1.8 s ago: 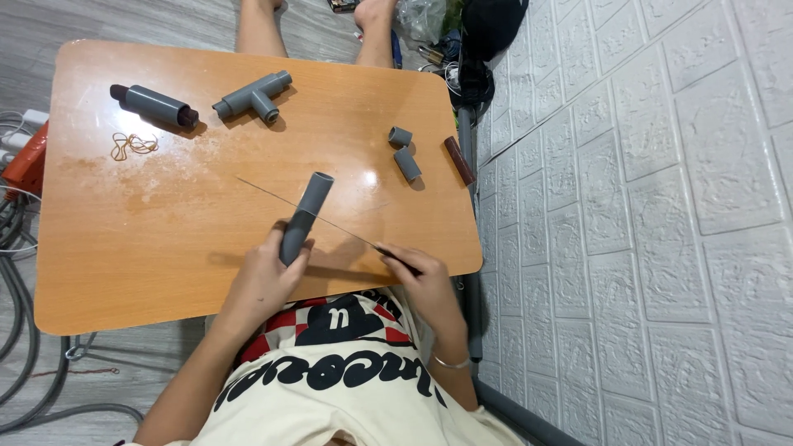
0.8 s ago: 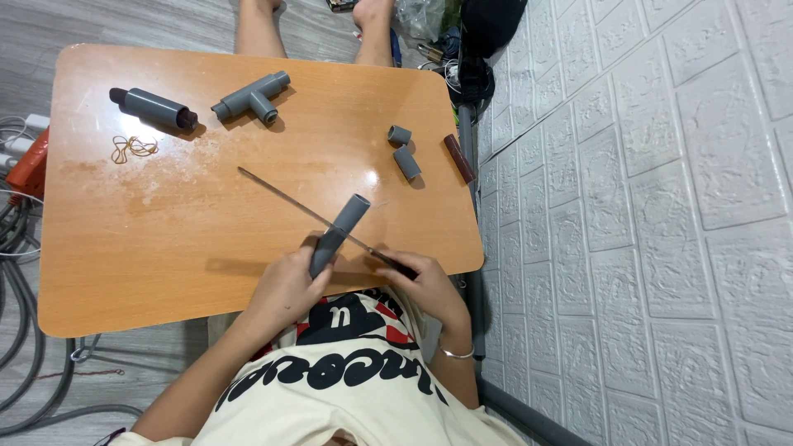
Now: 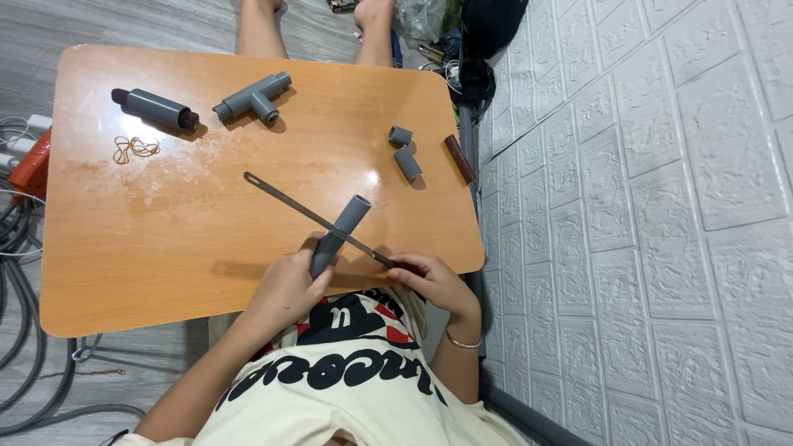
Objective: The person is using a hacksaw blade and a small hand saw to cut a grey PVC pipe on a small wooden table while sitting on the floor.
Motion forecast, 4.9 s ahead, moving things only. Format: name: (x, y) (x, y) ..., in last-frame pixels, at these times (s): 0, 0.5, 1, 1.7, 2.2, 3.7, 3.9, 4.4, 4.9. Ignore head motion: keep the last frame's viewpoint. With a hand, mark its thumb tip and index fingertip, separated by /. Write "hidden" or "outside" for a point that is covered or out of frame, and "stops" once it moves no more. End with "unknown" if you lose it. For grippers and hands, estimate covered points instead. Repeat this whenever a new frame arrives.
long grey PVC pipe: (335, 240) (318, 233) (326, 237) (325, 233) (331, 237) (330, 232) (332, 233) (335, 234) (340, 235)
small hand saw with black handle: (335, 230) (340, 236) (309, 214) (356, 243) (333, 229) (327, 222) (331, 220) stops
right hand: (394, 270)/(380, 265) (401, 271)/(390, 265) (369, 263)/(362, 250) (411, 280)/(402, 270) (389, 268)/(380, 260) (390, 260)/(383, 253) (397, 254)/(385, 255) (396, 255)/(386, 260) (400, 254)/(389, 261)

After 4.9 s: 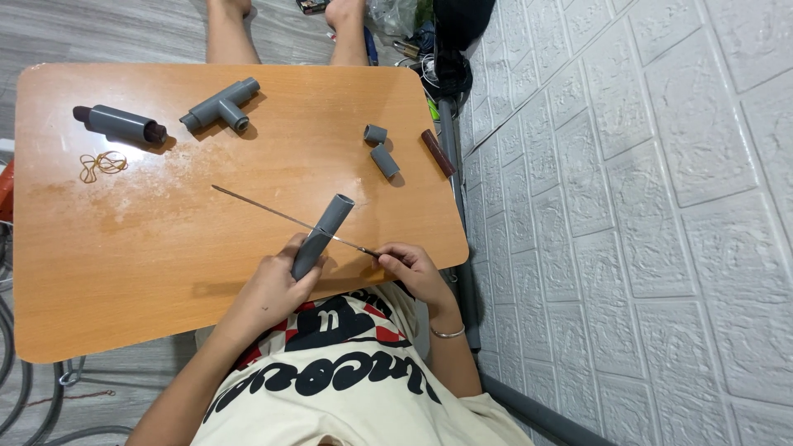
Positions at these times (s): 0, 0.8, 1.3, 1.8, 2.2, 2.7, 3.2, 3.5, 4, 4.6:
long grey PVC pipe: (318, 239) (322, 240) (304, 234) (290, 229) (292, 229) (290, 225) (293, 226) (294, 224) (307, 232) (308, 226)
small hand saw with black handle: (313, 229) (314, 229) (474, 156) (320, 190) (288, 215) (281, 209) (275, 205) (331, 232) (279, 203) (275, 201)
left hand: (319, 267)/(315, 247) (327, 269)/(325, 252) (313, 265)/(313, 254) (304, 255)/(299, 251) (301, 254)/(293, 249) (297, 249)/(287, 240) (301, 256)/(283, 232) (305, 250)/(284, 230) (305, 260)/(292, 236) (307, 256)/(292, 232)
right hand: (380, 255)/(370, 262) (385, 252)/(375, 260) (447, 228)/(428, 250) (377, 238)/(358, 235) (355, 250)/(344, 241) (354, 244)/(347, 239) (345, 245)/(339, 236) (393, 268)/(384, 265) (346, 247)/(340, 238) (346, 247)/(336, 242)

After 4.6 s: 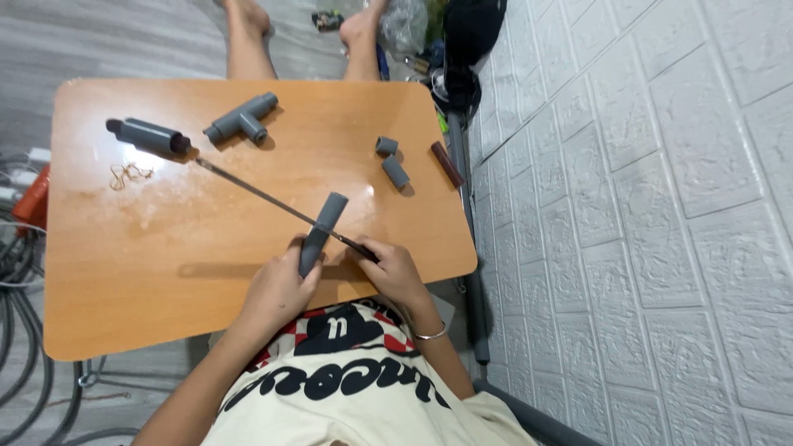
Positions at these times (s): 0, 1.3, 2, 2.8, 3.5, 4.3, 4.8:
long grey PVC pipe: (320, 234) (337, 221) (307, 209) (300, 218) (295, 214) (316, 234) (271, 223)
small hand saw with black handle: (289, 209) (440, 176) (358, 223) (352, 202) (327, 211) (293, 221) (324, 232)
left hand: (319, 264)/(304, 239) (340, 247)/(339, 239) (321, 236)/(312, 232) (309, 244)/(297, 231) (306, 236)/(288, 221) (318, 262)/(302, 240) (289, 250)/(265, 230)
right hand: (357, 255)/(348, 249) (428, 181)/(425, 175) (416, 256)/(403, 248) (420, 218)/(396, 240) (401, 215)/(391, 250) (375, 221)/(375, 263) (404, 227)/(402, 273)

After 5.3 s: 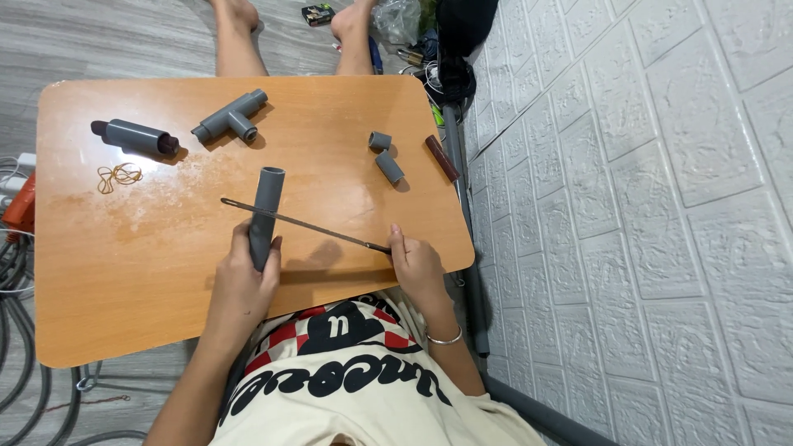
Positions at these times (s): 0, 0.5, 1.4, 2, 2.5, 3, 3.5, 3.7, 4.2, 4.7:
long grey PVC pipe: (264, 221) (320, 235) (223, 212) (302, 217) (310, 222) (320, 222) (326, 226) (330, 226) (326, 226) (322, 250)
small hand saw with black handle: (318, 229) (282, 214) (285, 235) (317, 199) (317, 213) (310, 209) hidden hidden hidden (74, 190)
left hand: (280, 243)/(258, 227) (331, 267)/(318, 263) (248, 236)/(231, 237) (313, 239)/(302, 223) (319, 246)/(305, 232) (327, 248)/(312, 233) (330, 253)/(325, 233) (332, 252)/(327, 231) (326, 253)/(322, 230) (331, 257)/(330, 236)
right hand: (397, 223)/(393, 270) (362, 222)/(366, 259) (367, 223)/(376, 270) (391, 214)/(383, 256) (393, 213)/(391, 260) (390, 208)/(385, 252) (311, 444)/(246, 363) outside/(260, 397) (184, 416)/(151, 383) (89, 186)/(88, 183)

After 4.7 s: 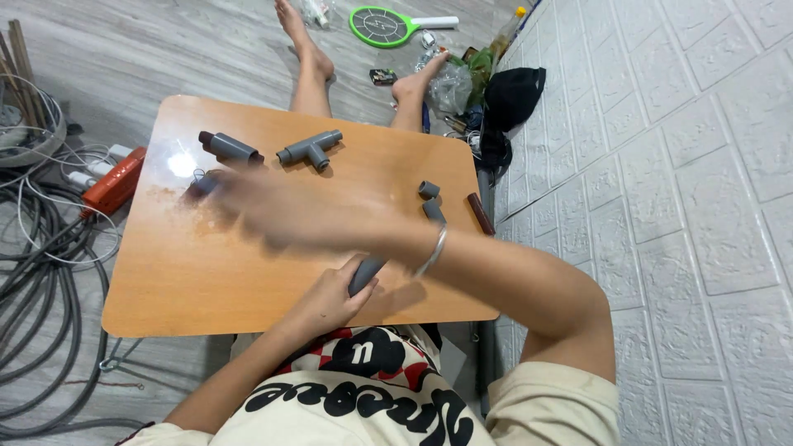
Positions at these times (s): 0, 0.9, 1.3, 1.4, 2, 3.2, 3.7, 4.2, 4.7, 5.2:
long grey PVC pipe: (364, 275) (382, 267) (381, 264) (382, 258) (360, 284) (359, 271) (359, 265) (319, 186) (335, 193) (321, 203)
small hand saw with black handle: (202, 186) (338, 135) (387, 157) (414, 158) (357, 192) (362, 208) (380, 211) (428, 207) (349, 230) (356, 210)
left hand: (372, 283)/(372, 263) (379, 287)/(374, 261) (379, 285)/(376, 266) (378, 285)/(377, 272) (370, 289)/(365, 276) (369, 287)/(368, 267) (372, 283)/(372, 255) (323, 212)/(319, 181) (326, 226)/(323, 191) (322, 233)/(308, 199)
right hand: (220, 186)/(208, 182) (364, 186)/(346, 183) (407, 196)/(385, 194) (430, 195)/(406, 193) (369, 238)/(350, 231) (376, 252)/(361, 241) (387, 258)/(373, 240) (445, 273)/(427, 260) (423, 287)/(422, 269) (425, 285)/(430, 271)

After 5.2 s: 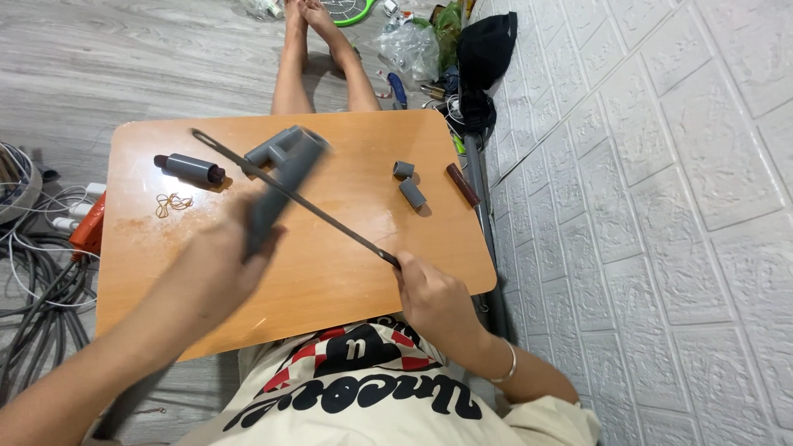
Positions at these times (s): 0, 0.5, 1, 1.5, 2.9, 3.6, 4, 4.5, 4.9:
long grey PVC pipe: (270, 207) (238, 208) (211, 315) (199, 265) (199, 269) stops
small hand saw with black handle: (310, 207) (273, 166) (321, 227) (353, 222) (385, 189) (356, 193) (356, 193) (355, 207) (352, 207)
left hand: (275, 237)/(258, 205) (261, 218)/(245, 185) (280, 231)/(265, 209) (323, 221)/(314, 196) (329, 217)/(325, 197) (327, 217)/(320, 199) (327, 217)/(319, 200) (321, 210)/(314, 190) (322, 210)/(313, 192)
right hand: (398, 271)/(400, 256) (357, 239)/(363, 235) (366, 278)/(369, 272) (376, 272)/(381, 271) (391, 241)/(377, 239) (377, 252)/(366, 247) (376, 252)/(367, 247) (375, 248)/(363, 253) (369, 262)/(369, 265)

